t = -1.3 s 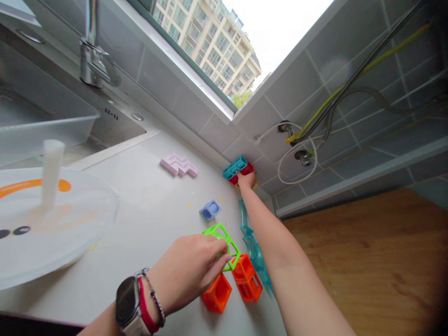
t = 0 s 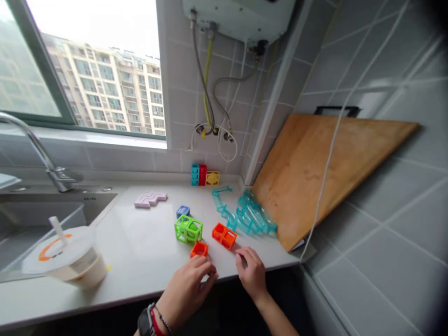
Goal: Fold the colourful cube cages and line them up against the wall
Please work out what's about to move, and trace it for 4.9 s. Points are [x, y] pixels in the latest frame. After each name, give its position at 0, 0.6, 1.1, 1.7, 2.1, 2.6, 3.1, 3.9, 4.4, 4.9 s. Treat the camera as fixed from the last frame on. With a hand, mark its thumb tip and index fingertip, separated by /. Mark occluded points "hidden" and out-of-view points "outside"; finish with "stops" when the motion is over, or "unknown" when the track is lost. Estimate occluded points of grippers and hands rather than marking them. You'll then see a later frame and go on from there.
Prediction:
green cube cage: [188, 230] [188, 230] [188, 230] [186, 224] [191, 214] [198, 200] [208, 216] [215, 238] [208, 246] [203, 253]
small orange cube cage: [199, 251] [199, 251] [199, 251] [199, 251] [204, 245] [210, 238] [211, 240] hidden hidden hidden
left hand: [215, 274]/[215, 281] [202, 270]/[209, 255] [184, 234]/[202, 215] [188, 232]/[190, 216] unknown

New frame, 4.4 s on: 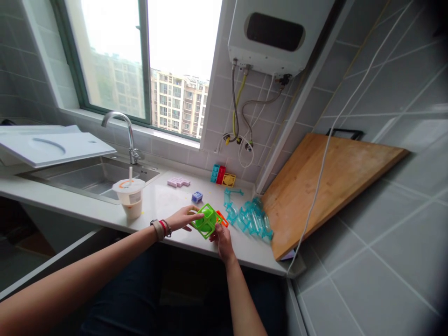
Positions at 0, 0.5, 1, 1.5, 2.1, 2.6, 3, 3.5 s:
green cube cage: [206, 220] [200, 224] [201, 224] [201, 225] [199, 226] [190, 214] [194, 217] [203, 198]
left hand: [204, 214]/[201, 214] [198, 220]/[201, 221] [194, 217]/[196, 225] [197, 222]/[200, 224] [199, 228]/[200, 222] [187, 209]/[192, 211] [191, 211]/[193, 211] [205, 202]/[203, 187]
right hand: [217, 223]/[212, 228] [211, 226]/[211, 233] [214, 225]/[210, 231] [212, 226]/[211, 232] [205, 233]/[205, 227] [203, 232]/[208, 220] [206, 228]/[206, 224] [208, 228]/[206, 225]

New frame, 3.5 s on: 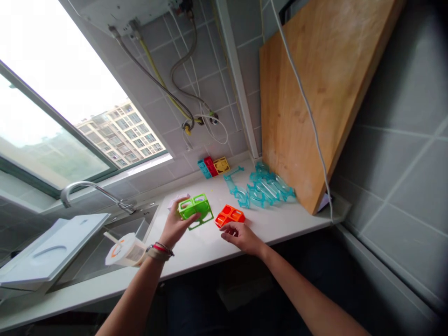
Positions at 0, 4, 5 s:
green cube cage: [195, 211] [230, 159] [223, 165]
left hand: [200, 214]/[190, 199] [231, 162]/[229, 152] [222, 226]/[219, 215]
right hand: [221, 236]/[220, 232] [226, 238]/[223, 234] [230, 225]/[229, 226]

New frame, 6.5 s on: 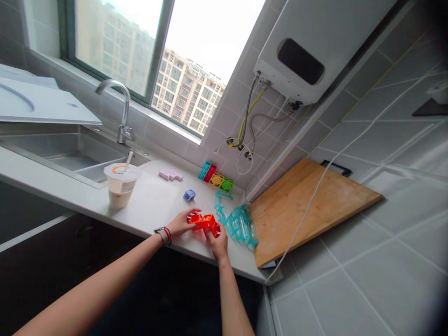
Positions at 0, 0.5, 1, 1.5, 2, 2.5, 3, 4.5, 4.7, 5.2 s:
long orange cube cage: [212, 225] [215, 227] [220, 227] [211, 227] [209, 226] [213, 226] [210, 226] [209, 225] [208, 225] [194, 218]
small orange cube cage: [196, 221] [196, 223] [198, 223] [198, 229] [198, 227] [199, 226] [199, 226] [198, 225] [198, 224] [216, 224]
left hand: [197, 225]/[200, 213] [197, 230]/[201, 214] [198, 229]/[200, 209] [199, 233]/[201, 221] [199, 232]/[201, 217] [200, 233]/[203, 220] [201, 234]/[205, 222] [201, 233]/[204, 223] [201, 233]/[204, 223] [199, 224]/[199, 211]
right hand: [208, 230]/[215, 224] [212, 229]/[221, 228] [220, 228]/[221, 223] [205, 235]/[214, 222] [205, 236]/[210, 223] [210, 233]/[216, 223] [208, 234]/[214, 221] [209, 233]/[217, 220] [208, 233]/[215, 222] [218, 228]/[219, 223]

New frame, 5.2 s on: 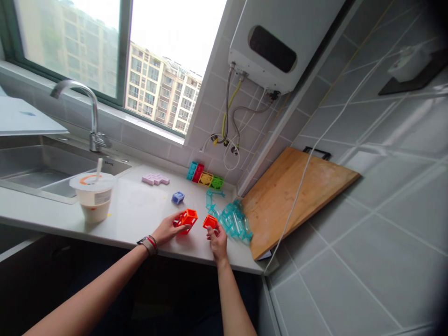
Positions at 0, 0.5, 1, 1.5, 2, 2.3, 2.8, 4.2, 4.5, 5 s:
long orange cube cage: [187, 220] [188, 228] [196, 227] [195, 230] [194, 231] [195, 231] [195, 236] [197, 231] stops
left hand: [192, 225]/[191, 212] [191, 221]/[191, 223] [191, 220]/[191, 224] [188, 215]/[189, 224] [192, 224]/[192, 220] [192, 228]/[191, 225] [188, 216]/[191, 225] [191, 238]/[193, 224] [191, 237]/[192, 223] [191, 242]/[195, 225]
right hand: [212, 227]/[214, 222] [217, 226]/[218, 220] [205, 232]/[208, 222] [199, 236]/[206, 222] [204, 231]/[208, 240] [205, 231]/[206, 237] [210, 228]/[206, 231] [213, 226]/[211, 233] [214, 226]/[210, 230] [203, 238]/[211, 222]

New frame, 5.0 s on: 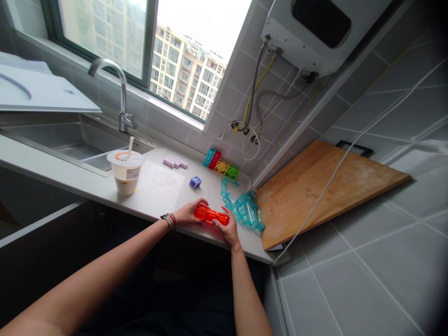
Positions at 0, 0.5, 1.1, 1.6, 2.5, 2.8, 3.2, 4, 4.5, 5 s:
long orange cube cage: [211, 216] [211, 216] [211, 216] [211, 216] [220, 213] [219, 166] [200, 157] [200, 159] [199, 156] [201, 155]
left hand: [204, 224]/[208, 208] [207, 223]/[206, 212] [209, 219]/[209, 211] [208, 220]/[209, 210] [214, 216]/[224, 208] [216, 170]/[221, 163] [204, 155]/[201, 155] [202, 159]/[201, 148] [199, 160]/[198, 149] unknown
right hand: [215, 221]/[223, 207] [214, 225]/[223, 207] [212, 221]/[216, 211] [211, 222]/[215, 212] [214, 221]/[226, 204] [218, 219]/[224, 209] [222, 218]/[220, 213] [219, 223]/[218, 216] [216, 225]/[215, 218] [213, 227]/[214, 219]

